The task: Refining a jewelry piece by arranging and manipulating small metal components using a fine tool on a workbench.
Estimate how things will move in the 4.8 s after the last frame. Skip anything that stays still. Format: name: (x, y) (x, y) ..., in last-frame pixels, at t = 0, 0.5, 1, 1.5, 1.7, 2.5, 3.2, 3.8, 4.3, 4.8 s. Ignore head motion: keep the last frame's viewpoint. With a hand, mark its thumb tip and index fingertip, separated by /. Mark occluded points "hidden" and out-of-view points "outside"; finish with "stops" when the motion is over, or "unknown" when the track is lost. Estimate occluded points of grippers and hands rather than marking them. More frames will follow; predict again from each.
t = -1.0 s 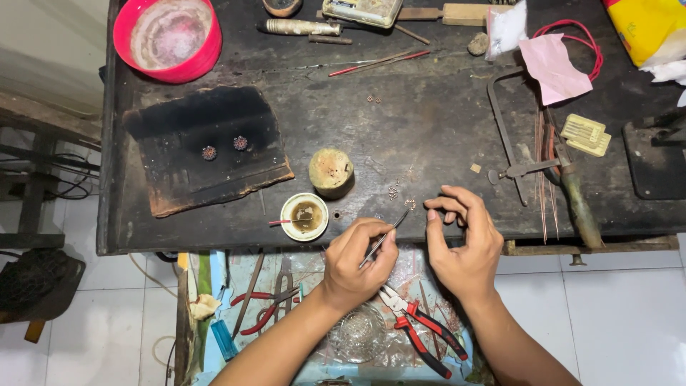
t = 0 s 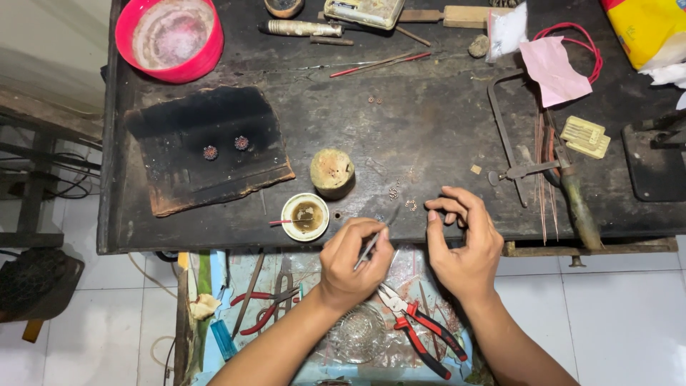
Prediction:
left hand: (383, 229)/(386, 230) (374, 221)/(377, 221) (373, 220)/(374, 220) (372, 220)/(373, 219) (372, 219)/(373, 219) (389, 230)/(390, 232) (378, 227)/(380, 228) (375, 226)/(377, 226) (372, 223)/(375, 224) (382, 230)/(385, 230)

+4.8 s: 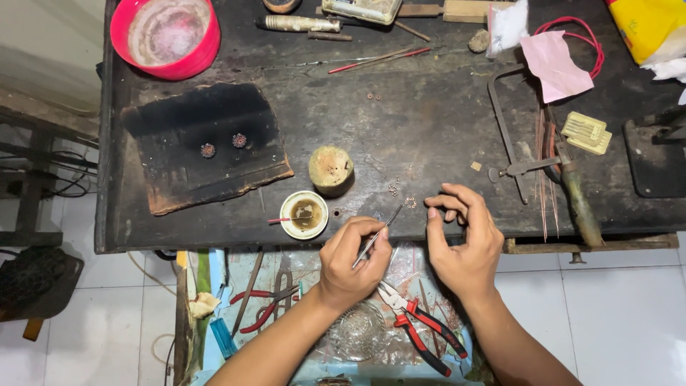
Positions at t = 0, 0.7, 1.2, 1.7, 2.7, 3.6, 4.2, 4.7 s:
right hand: (436, 208)/(442, 189) (435, 208)/(441, 189) (435, 207)/(442, 189) (446, 212)/(464, 191) (511, 216)/(524, 215) (578, 296)/(582, 301) (441, 309)/(446, 294) (438, 305)/(444, 290)

